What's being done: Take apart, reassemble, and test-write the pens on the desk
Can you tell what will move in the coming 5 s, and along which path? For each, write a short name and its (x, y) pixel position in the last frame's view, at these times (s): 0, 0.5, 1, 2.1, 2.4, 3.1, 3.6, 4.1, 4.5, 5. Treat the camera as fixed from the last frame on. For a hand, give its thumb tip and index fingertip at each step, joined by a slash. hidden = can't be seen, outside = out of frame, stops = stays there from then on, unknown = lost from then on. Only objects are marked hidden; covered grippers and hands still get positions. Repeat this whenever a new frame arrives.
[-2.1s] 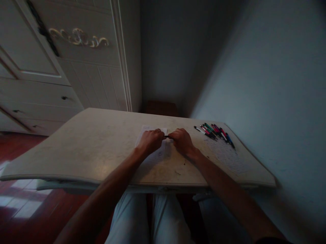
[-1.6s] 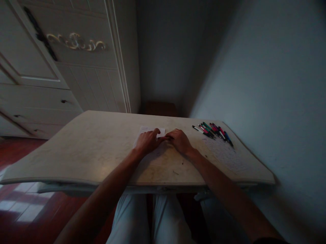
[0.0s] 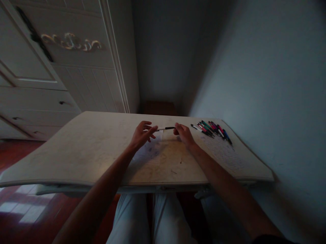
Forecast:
left hand: (157, 126)/(152, 125) (153, 122)/(152, 126) (156, 125)/(154, 132) (150, 122)/(150, 132) (151, 122)/(150, 133) (153, 124)/(152, 133) (156, 128)/(155, 134) (155, 124)/(155, 133) (156, 127)/(154, 134) (153, 123)/(152, 135)
right hand: (176, 122)/(175, 132) (176, 122)/(175, 132) (178, 121)/(177, 131) (179, 132)/(175, 132) (178, 133)/(173, 132) (179, 126)/(176, 126) (173, 127)/(173, 134) stops

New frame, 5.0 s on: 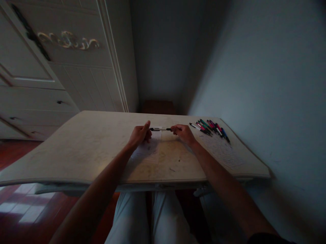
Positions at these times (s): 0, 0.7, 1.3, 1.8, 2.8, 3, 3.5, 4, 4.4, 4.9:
white pen barrel with black clip: (157, 129) (155, 127) (151, 124) (151, 129) hidden hidden hidden hidden hidden hidden
black pen grip section: (170, 129) (170, 128) (173, 127) (174, 128) (171, 130) (171, 130) (181, 125) (176, 130) stops
thin ink refill: hidden hidden (166, 126) (167, 129) (164, 132) (162, 132) stops
left hand: (151, 122)/(150, 134) (150, 122)/(149, 132) (146, 122)/(145, 123) (146, 126)/(150, 125) (159, 135)/(159, 130) (157, 134)/(159, 134) (153, 131)/(155, 132) (152, 132)/(154, 133) (154, 131)/(156, 132) (152, 130)/(153, 131)
right hand: (171, 127)/(170, 131) (171, 126)/(171, 131) (174, 127)/(175, 128) (175, 129)/(175, 128) (171, 131)/(171, 130) (172, 131)/(172, 129) (180, 127)/(180, 126) (179, 127)/(176, 125) (170, 130)/(168, 128) (172, 129)/(170, 130)

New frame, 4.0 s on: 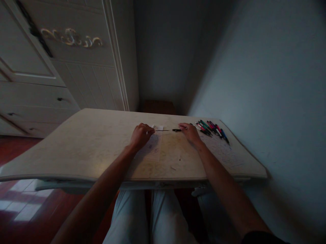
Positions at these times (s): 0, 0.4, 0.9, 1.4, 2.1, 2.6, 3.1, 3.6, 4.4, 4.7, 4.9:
white pen barrel with black clip: hidden hidden hidden hidden (151, 130) (151, 130) (151, 130) (151, 130) (152, 129) (150, 125) (150, 123)
left hand: (154, 131)/(156, 133) (155, 131)/(157, 131) (153, 130)/(154, 130) (154, 134)/(156, 134) (139, 128)/(145, 128) (142, 131)/(147, 132) (141, 129)/(146, 130) (141, 130)/(146, 131) (149, 130)/(150, 130) (147, 127)/(148, 126) (149, 127)/(147, 124)
right hand: (180, 127)/(177, 125) (171, 129)/(169, 128) (173, 129)/(171, 129) (178, 128)/(175, 127) (188, 118)/(183, 124) (179, 117)/(177, 119) (175, 120)/(169, 120) (179, 120)/(173, 120) (186, 124)/(182, 123) (185, 124)/(180, 124) (172, 130)/(168, 127)

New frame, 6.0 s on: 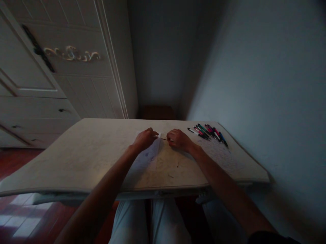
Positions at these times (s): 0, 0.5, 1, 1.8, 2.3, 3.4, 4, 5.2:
thin ink refill: (165, 139) (173, 130) (165, 134) stops
left hand: (156, 137)/(158, 136) (153, 135)/(157, 136) (149, 137)/(153, 137) (150, 138)/(154, 138) (150, 138)/(155, 139) (149, 137)/(155, 135) (150, 137)/(156, 135) (158, 141)/(163, 137)
right hand: (169, 141)/(168, 141) (173, 133)/(173, 133) (168, 136)/(165, 136) (168, 136)/(165, 136) (168, 136)/(165, 137) (169, 135)/(166, 134) (169, 134)/(167, 133) (163, 138)/(162, 135)

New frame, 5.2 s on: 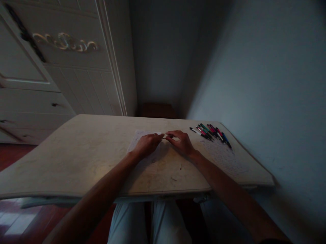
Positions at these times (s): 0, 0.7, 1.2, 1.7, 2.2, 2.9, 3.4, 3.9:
white pen barrel with black clip: (162, 136) hidden hidden hidden hidden hidden (158, 135) (156, 135)
right hand: (166, 138)/(164, 134) (174, 129)/(172, 125) (177, 132)/(174, 132) (177, 132)/(174, 132) (177, 132)/(173, 133) (176, 133)/(175, 135) (176, 129)/(174, 130) (173, 133)/(171, 133)

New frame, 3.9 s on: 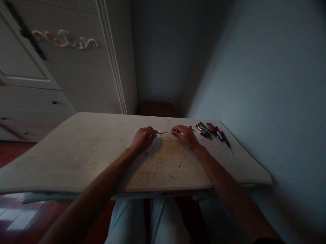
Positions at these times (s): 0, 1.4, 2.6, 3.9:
black pen grip section: (175, 134) (175, 134) (175, 134) (178, 126)
right hand: (172, 131)/(170, 132) (169, 133)/(168, 133) (176, 128)/(175, 125) (179, 128)/(179, 128)

